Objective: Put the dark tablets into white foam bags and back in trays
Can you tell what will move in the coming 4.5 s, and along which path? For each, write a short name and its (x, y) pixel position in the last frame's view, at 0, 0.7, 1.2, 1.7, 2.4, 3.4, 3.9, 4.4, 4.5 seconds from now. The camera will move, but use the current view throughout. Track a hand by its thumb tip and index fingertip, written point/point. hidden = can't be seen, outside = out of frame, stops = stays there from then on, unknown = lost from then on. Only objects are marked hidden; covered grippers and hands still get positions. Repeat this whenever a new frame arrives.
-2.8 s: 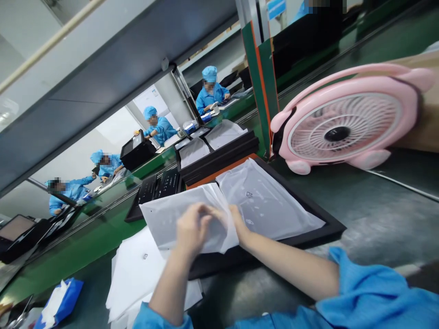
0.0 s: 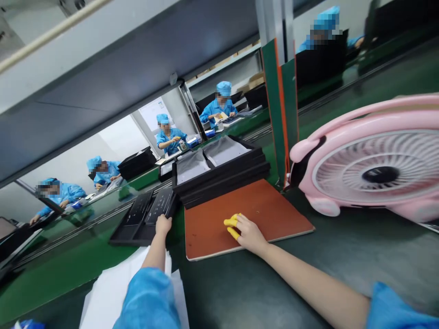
black foam tray: (144, 218) (156, 291) (241, 285) (262, 289) stops
dark tablet: (160, 206) (173, 262) (254, 236) (259, 232) (259, 232) (272, 230) (246, 300) (261, 322) (256, 328)
dark tablet: (138, 209) (144, 243) (188, 249) (191, 251) stops
white foam bag: hidden hidden (114, 321) (120, 313) (132, 305) (188, 299) (183, 303) stops
left hand: (171, 220)/(167, 220) (117, 283)/(115, 278) (182, 326)/(184, 318) (155, 282)/(153, 288) (152, 279)/(157, 286) (210, 300)/(212, 302) (206, 292)/(208, 295) (200, 287)/(204, 293) (196, 287)/(197, 294)
right hand: (231, 228)/(224, 226) (193, 272)/(181, 276) (283, 227)/(280, 212) outside outside (251, 212)/(257, 193) (279, 290)/(281, 280) outside/(303, 324) outside

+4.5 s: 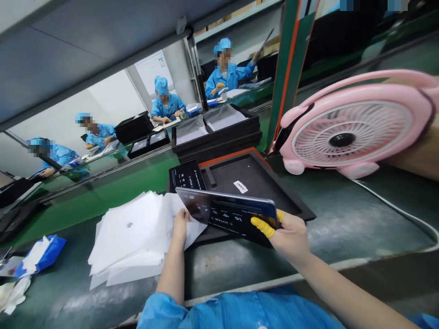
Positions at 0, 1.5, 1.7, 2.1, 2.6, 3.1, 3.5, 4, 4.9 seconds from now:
dark tablet: (228, 215) hidden (202, 198) (229, 180) (245, 182) (250, 191) stops
dark tablet: (188, 177) (188, 177) (188, 177) (188, 177) (188, 177) (188, 177) (188, 177) (175, 188) (137, 191)
white foam bag: (178, 219) (208, 203) (219, 197) (256, 177) (251, 179) (248, 189) (257, 187) stops
left hand: (187, 214)/(188, 217) (249, 224)/(254, 220) (229, 203)/(231, 188) (201, 174)/(196, 175) (221, 177)/(219, 175) (232, 186)/(233, 183) (161, 206)/(162, 204) (157, 215)/(152, 216) (131, 212)/(136, 213)

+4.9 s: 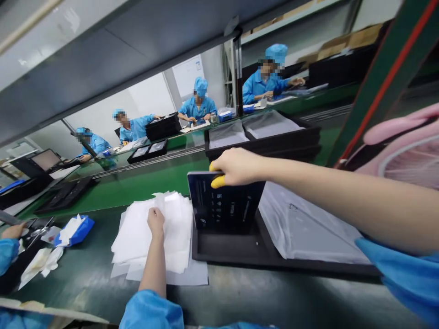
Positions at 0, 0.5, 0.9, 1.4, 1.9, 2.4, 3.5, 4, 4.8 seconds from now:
dark tablet: (225, 200) (267, 194) (262, 225) (252, 231) (234, 213) (220, 204) (228, 205) (229, 213) (228, 213)
white foam bag: (152, 224) (195, 227) (196, 227) (207, 224) (216, 205) (223, 205) (225, 202) (226, 208) (225, 209)
left hand: (157, 208)/(162, 210) (216, 224)/(217, 227) (206, 213)/(208, 218) (228, 218)/(229, 226) (254, 194)/(251, 203) (280, 216)/(281, 226) (201, 195)/(202, 195) (204, 203)/(204, 202) (205, 207)/(205, 205)
right hand: (216, 179)/(219, 173) (305, 193)/(307, 193) (302, 236)/(305, 235) (291, 230)/(286, 227) (267, 213)/(264, 208) (252, 204)/(252, 211) (249, 138)/(240, 134) (192, 172)/(192, 168) (184, 166)/(182, 158)

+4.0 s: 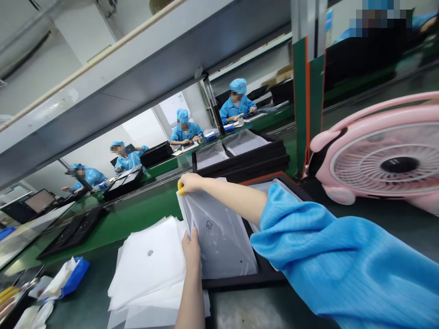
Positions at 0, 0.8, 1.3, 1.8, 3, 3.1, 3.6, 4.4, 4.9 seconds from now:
black foam tray: (261, 247) (261, 247) (261, 247) (260, 240) (234, 148) stops
white foam bag: (268, 190) (268, 190) (268, 190) (286, 225) (247, 138) stops
white foam bag: (217, 228) (216, 230) (218, 232) (220, 238) (212, 150) (210, 153) stops
left hand: (195, 226)/(196, 226) (196, 230)/(198, 228) (197, 232)/(199, 231) (195, 254)/(187, 250) (196, 165)/(193, 167) (205, 176)/(200, 175) (190, 266)/(177, 253) (224, 272)/(222, 261) (204, 267)/(188, 244)
right hand: (181, 197)/(180, 193) (172, 193)/(171, 185) (183, 175)/(181, 170) (354, 241)/(356, 230) (256, 146)/(257, 141) (243, 177)/(241, 175) (237, 256)/(229, 243) (237, 248)/(227, 280) (205, 250)/(201, 255)

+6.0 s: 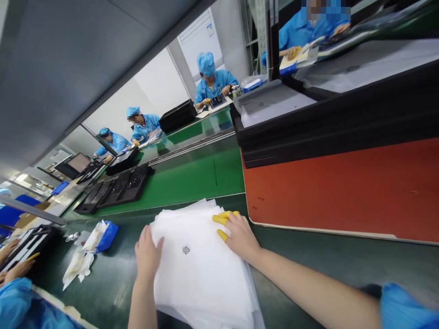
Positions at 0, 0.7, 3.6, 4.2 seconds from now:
black foam tray: (129, 186) (129, 186) outside outside
white foam bag: hidden hidden (188, 265) (183, 251)
stack of white foam bags: (193, 260) (193, 252) (187, 277) (187, 277)
left hand: (159, 242)/(151, 231) (222, 310)/(209, 260) (254, 316)/(247, 315) (213, 236)/(213, 241)
right hand: (221, 230)/(213, 222) (205, 213)/(204, 212) outside outside

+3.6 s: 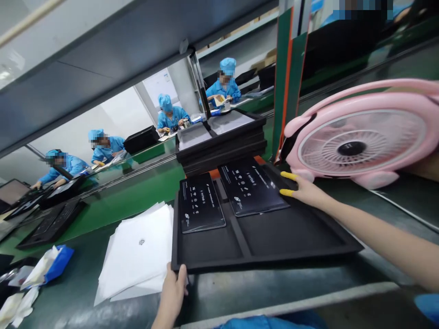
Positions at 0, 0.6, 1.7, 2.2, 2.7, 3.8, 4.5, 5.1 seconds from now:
dark tablet: (253, 186) (251, 187) (257, 178) (265, 201) (237, 236) (208, 227) (234, 197) (243, 195)
white foam bag: (141, 243) (139, 240) (165, 237) (191, 244) (187, 242) (213, 229) (243, 200) (251, 192)
left hand: (179, 260)/(178, 266) (163, 227)/(163, 230) (185, 234)/(182, 240) (208, 235)/(209, 242) (173, 215)/(177, 222) (260, 241)/(258, 255) (206, 193)/(198, 197) (219, 188)/(213, 190)
right hand: (281, 189)/(280, 178) (251, 188)/(248, 184) (235, 163)/(244, 154) (307, 188)/(312, 196) (268, 245)/(278, 255) (237, 216)/(243, 230) (298, 177)/(270, 166) (221, 140)/(221, 137)

